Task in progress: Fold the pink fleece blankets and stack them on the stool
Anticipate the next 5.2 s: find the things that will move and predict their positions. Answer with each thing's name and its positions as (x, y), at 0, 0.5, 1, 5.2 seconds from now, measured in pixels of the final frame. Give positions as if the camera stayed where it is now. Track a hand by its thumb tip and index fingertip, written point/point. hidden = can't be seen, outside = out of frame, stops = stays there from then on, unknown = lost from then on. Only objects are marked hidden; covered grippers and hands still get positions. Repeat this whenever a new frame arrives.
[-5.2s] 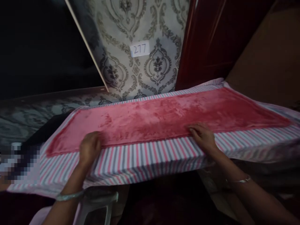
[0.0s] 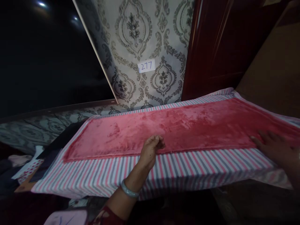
left hand: (161, 136)/(161, 141) (153, 129)/(151, 121) (146, 127)/(143, 122) (135, 119)/(132, 116)

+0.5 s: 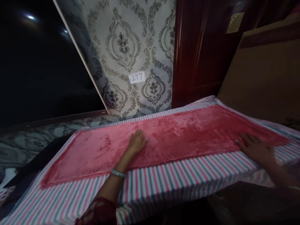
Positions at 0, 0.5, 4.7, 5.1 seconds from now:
left hand: (146, 140)/(143, 132) (138, 138)/(135, 132) (127, 130)/(124, 127) unknown

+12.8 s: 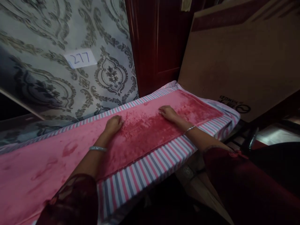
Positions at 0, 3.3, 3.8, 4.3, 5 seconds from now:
pink fleece blanket: (117, 142) (126, 142) (123, 145) (119, 148) (134, 141)
left hand: (123, 121)/(122, 119) outside unknown

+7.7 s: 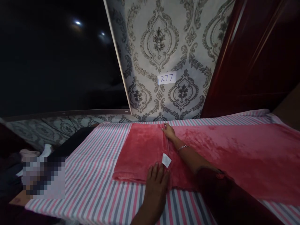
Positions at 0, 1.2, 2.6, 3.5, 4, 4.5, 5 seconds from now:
left hand: (160, 181)/(168, 171) (140, 165)/(136, 152) (145, 130)/(143, 126) (147, 131)/(142, 127) (147, 133)/(143, 127) (151, 150)/(147, 140) (150, 149)/(147, 140)
right hand: (162, 129)/(162, 124) (152, 143)/(156, 134) (154, 133)/(156, 126) unknown

